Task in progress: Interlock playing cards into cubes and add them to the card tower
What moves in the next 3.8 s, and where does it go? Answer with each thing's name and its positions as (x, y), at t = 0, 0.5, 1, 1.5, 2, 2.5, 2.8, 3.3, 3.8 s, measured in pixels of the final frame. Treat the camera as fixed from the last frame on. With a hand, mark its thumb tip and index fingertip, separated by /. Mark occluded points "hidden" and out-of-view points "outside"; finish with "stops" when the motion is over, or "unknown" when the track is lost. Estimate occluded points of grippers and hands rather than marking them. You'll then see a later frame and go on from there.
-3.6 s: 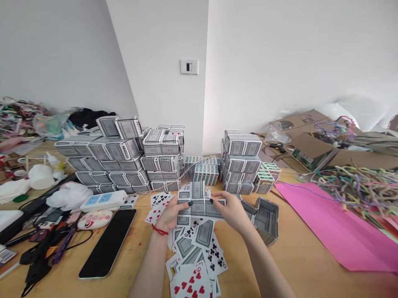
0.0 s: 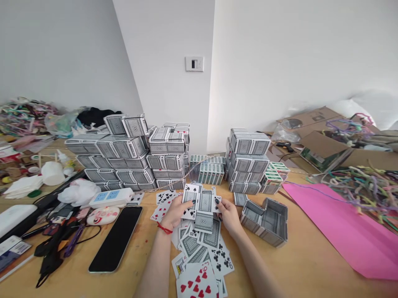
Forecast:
left hand: (196, 202)/(198, 198) (191, 202)/(193, 197) (189, 201)/(190, 196) (189, 201)/(191, 196) (189, 203)/(191, 197) (189, 202)/(190, 197) (190, 201)/(190, 197) (191, 203)/(191, 198) (195, 204)/(196, 199)

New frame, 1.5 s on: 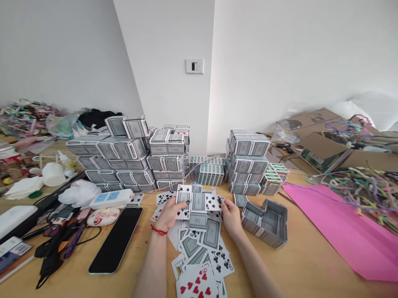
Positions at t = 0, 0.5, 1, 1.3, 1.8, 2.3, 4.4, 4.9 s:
left hand: (189, 202)/(191, 197) (189, 204)/(191, 198) (189, 203)/(190, 198) (190, 202)/(190, 198) (191, 204)/(191, 199) (195, 205)/(196, 200) (199, 208)/(199, 201) (198, 208)/(197, 202)
right hand: (221, 200)/(220, 209) (219, 201)/(220, 209) (218, 202)/(219, 210) (217, 202)/(218, 208) (214, 204)/(216, 215) (211, 205)/(216, 216) unknown

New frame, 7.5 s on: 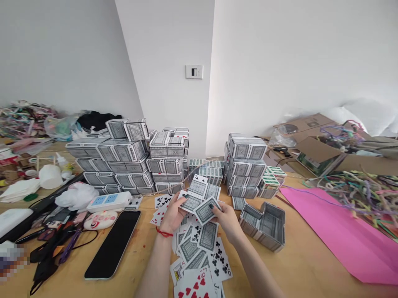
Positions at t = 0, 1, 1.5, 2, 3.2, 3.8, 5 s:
interlocked playing card piece: (197, 195) (187, 196) (186, 196) hidden hidden (186, 196) (187, 196)
black-suit playing card: (208, 210) (215, 199) (213, 198) (210, 201) (202, 202) (206, 202) (209, 207)
right hand: (211, 204)/(207, 207) (224, 201)/(217, 197) (222, 202)/(216, 198) (219, 204)/(213, 198) (210, 211)/(201, 201) (214, 208)/(207, 199) (218, 210)/(208, 206)

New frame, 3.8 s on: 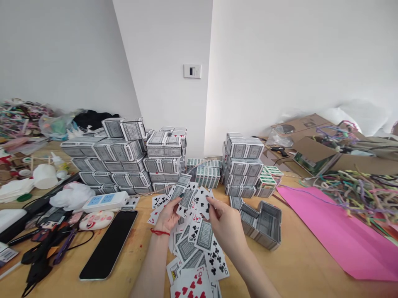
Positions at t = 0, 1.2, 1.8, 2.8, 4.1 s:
interlocked playing card piece: (183, 195) (185, 195) (185, 194) (189, 197) (194, 199)
black-suit playing card: (203, 202) (206, 207) (208, 205) (210, 208) (213, 209)
left hand: (182, 198)/(184, 194) (186, 199)/(186, 195) (187, 198)/(187, 194) (191, 200)/(191, 194) (196, 202)/(195, 196)
right hand: (211, 207)/(204, 199) (215, 210)/(206, 206) (217, 206)/(215, 194) (213, 206)/(211, 205) (212, 208)/(210, 207)

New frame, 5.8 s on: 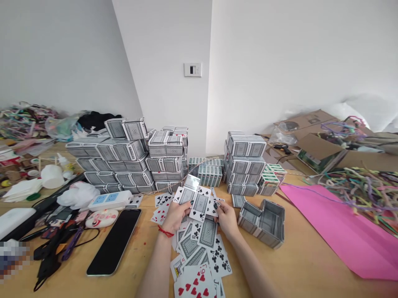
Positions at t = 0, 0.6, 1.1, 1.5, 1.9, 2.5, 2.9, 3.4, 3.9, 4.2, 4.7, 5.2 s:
interlocked playing card piece: (193, 199) (193, 199) (195, 200) (196, 201) (197, 201) (197, 200) (199, 202) (199, 203) (201, 203) stops
left hand: (194, 203)/(193, 195) (193, 203)/(193, 198) (196, 205)/(196, 200) (197, 206)/(197, 203) (196, 205)/(196, 200) (196, 198)/(195, 192) (192, 195)/(192, 194) unknown
right hand: (214, 205)/(211, 206) (215, 205)/(211, 203) (213, 206)/(210, 207) (213, 207)/(214, 215) (213, 208)/(213, 213) (210, 205)/(213, 211) (208, 206)/(208, 207) (207, 208)/(206, 206) (208, 208)/(207, 205) stops

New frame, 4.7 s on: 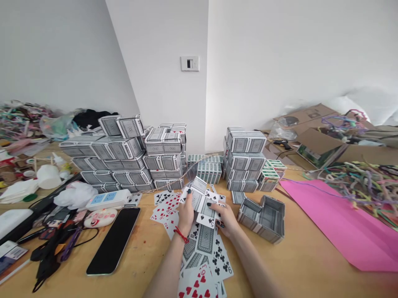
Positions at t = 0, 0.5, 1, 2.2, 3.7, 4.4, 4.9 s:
interlocked playing card piece: (202, 201) (202, 201) (202, 200) (190, 196) (214, 188) (210, 192) (210, 191)
left hand: (192, 193)/(197, 199) (192, 193)/(197, 199) (192, 193)/(198, 198) (178, 192)/(186, 196) (201, 199)/(202, 194) (197, 199)/(198, 195) (198, 200)/(198, 196)
right hand: (209, 206)/(208, 203) (209, 204)/(209, 203) (219, 198)/(214, 208) (210, 203)/(212, 212) (219, 197)/(220, 193) (215, 199)/(213, 198) (216, 198)/(215, 197)

